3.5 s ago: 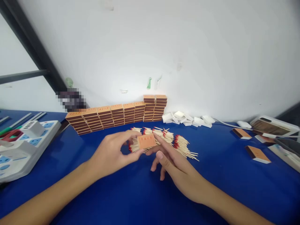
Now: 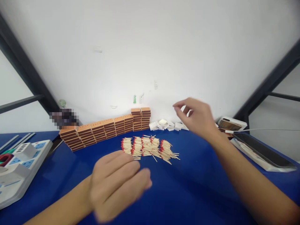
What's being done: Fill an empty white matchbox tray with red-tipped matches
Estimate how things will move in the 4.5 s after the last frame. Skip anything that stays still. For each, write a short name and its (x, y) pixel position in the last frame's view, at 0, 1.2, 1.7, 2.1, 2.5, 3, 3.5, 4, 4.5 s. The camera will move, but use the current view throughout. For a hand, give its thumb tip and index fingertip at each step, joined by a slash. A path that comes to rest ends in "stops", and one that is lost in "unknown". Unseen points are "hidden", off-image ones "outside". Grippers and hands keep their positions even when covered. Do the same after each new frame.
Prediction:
white matchbox tray: hidden (187, 126) (159, 137) (142, 171) (135, 175) (134, 174) (135, 170) stops
small bunch of red-tipped matches: hidden hidden hidden (138, 158) (136, 159) (136, 161) (135, 165) (135, 173) (134, 174)
right hand: (179, 109)/(176, 107) (186, 125)/(187, 126) (166, 140)/(166, 143) (149, 172)/(151, 174) (140, 161)/(138, 161) (139, 160)/(141, 162) (140, 163)/(142, 164) (139, 163)/(140, 164) (142, 159)/(142, 160)

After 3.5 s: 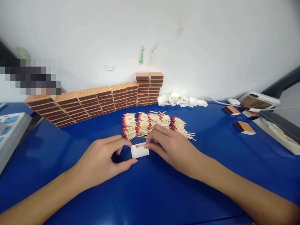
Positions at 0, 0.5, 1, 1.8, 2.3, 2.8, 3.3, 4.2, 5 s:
small bunch of red-tipped matches: (141, 146) (141, 156) (140, 156) (141, 156) hidden hidden hidden hidden hidden
small bunch of red-tipped matches: hidden hidden (143, 139) (139, 152) hidden hidden hidden hidden hidden
small bunch of red-tipped matches: hidden hidden hidden hidden hidden (142, 138) (143, 141) (144, 143) (140, 149)
right hand: (146, 144)/(149, 144) (146, 143)/(146, 144) (148, 138)/(148, 139) (146, 148)/(148, 149) (147, 140)/(145, 140) (145, 137)/(146, 138) (146, 139)/(145, 140) (147, 142)/(145, 143) (144, 145)/(145, 146)

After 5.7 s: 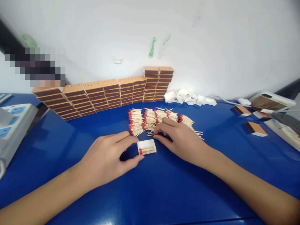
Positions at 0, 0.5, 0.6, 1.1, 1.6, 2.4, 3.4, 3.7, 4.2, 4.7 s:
white matchbox tray: (147, 147) (146, 147) (146, 147) (146, 147) (148, 150) (147, 149) (147, 149) (147, 149) (147, 149) (150, 158)
small bunch of red-tipped matches: (151, 135) (152, 135) (151, 138) (146, 146) hidden hidden hidden hidden hidden hidden
small bunch of red-tipped matches: hidden hidden hidden hidden hidden hidden (148, 135) (148, 135) (151, 140) (149, 142)
left hand: (140, 153)/(139, 143) (139, 153)/(138, 143) (139, 153)/(139, 143) (140, 153)/(139, 144) (141, 155)/(140, 146) (140, 155)/(140, 146) (141, 155)/(139, 146) (140, 155)/(139, 145) (140, 155)/(139, 145) (142, 163)/(142, 153)
right hand: (156, 134)/(155, 135) (157, 134)/(158, 136) (156, 136)/(157, 137) (152, 142)/(152, 143) (157, 134)/(159, 137) (154, 133)/(155, 134) (155, 133)/(152, 133) (154, 134)/(155, 135) (156, 136)/(156, 139) (154, 140)/(155, 143)

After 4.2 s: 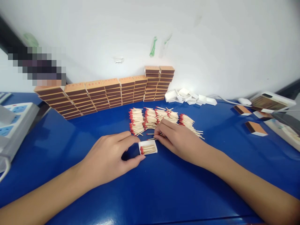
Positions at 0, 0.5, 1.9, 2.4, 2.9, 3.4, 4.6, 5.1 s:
white matchbox tray: (148, 148) (151, 156) (148, 148) (148, 149) (149, 148) (149, 149) (158, 165) (158, 166)
small bunch of red-tipped matches: hidden hidden (161, 135) (163, 136) (162, 135) (148, 147) hidden hidden
left hand: (141, 153)/(140, 144) (143, 162)/(143, 151) (142, 154)/(141, 144) (141, 154)/(141, 145) (141, 154)/(141, 145) (143, 154)/(142, 145) (149, 171)/(148, 160) (150, 172)/(149, 161)
right hand: (157, 135)/(157, 138) (155, 139)/(156, 142) (167, 136)/(170, 140) (168, 133)/(170, 136) (168, 132)/(170, 138) (156, 144)/(154, 146) (143, 136)/(145, 137) (146, 136)/(140, 139)

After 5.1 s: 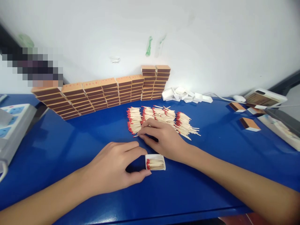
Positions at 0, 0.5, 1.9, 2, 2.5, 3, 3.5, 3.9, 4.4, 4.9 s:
white matchbox tray: (155, 162) (155, 162) (155, 162) (154, 162) (146, 143) (149, 150) (153, 160) (154, 161) (152, 156) (146, 145)
small bunch of red-tipped matches: (137, 136) (138, 135) (139, 138) (140, 137) (149, 133) (149, 151) hidden hidden hidden hidden
small bunch of red-tipped matches: hidden hidden hidden hidden hidden (141, 135) (139, 137) (137, 136) (142, 136) (145, 144)
left hand: (147, 169)/(147, 158) (147, 167)/(146, 157) (146, 168)/(146, 157) (146, 168)/(146, 156) (139, 151)/(138, 144) (141, 157)/(140, 149) (144, 167)/(145, 156) (145, 165)/(145, 156) (143, 162)/(143, 153) (139, 150)/(139, 143)
right hand: (143, 134)/(138, 137) (143, 134)/(139, 133) (146, 135)/(145, 137) (146, 135)/(145, 138) (156, 129)/(156, 130) (150, 136)/(148, 138) (144, 133)/(144, 137) (142, 133)/(139, 134) (144, 133)/(148, 133) (147, 140)/(152, 142)

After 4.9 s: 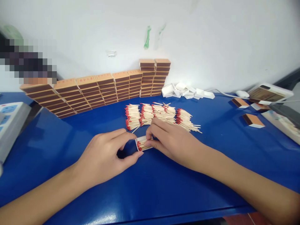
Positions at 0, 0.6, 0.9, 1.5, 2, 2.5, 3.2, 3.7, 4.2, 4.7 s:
white matchbox tray: (144, 144) (147, 147) (147, 147) (146, 145) (146, 146) (147, 146) (146, 146) (154, 159) (154, 161) (146, 145)
small bunch of red-tipped matches: hidden (158, 128) (158, 126) (158, 127) (159, 128) (145, 143) (145, 143) hidden hidden hidden
left hand: (138, 149)/(138, 142) (139, 153)/(138, 144) (140, 153)/(139, 144) (138, 152)/(138, 143) (138, 152)/(138, 143) (140, 151)/(139, 144) (140, 151)/(139, 143) (144, 163)/(145, 152) (145, 166)/(146, 154) (139, 152)/(138, 144)
right hand: (146, 139)/(151, 140) (161, 126)/(163, 130) (162, 125)/(163, 127) (162, 126)/(164, 129) (162, 126)/(164, 130) (151, 139)/(151, 142) (152, 138)/(152, 142) (154, 126)/(150, 124) (150, 123)/(150, 123) (153, 122)/(153, 123)

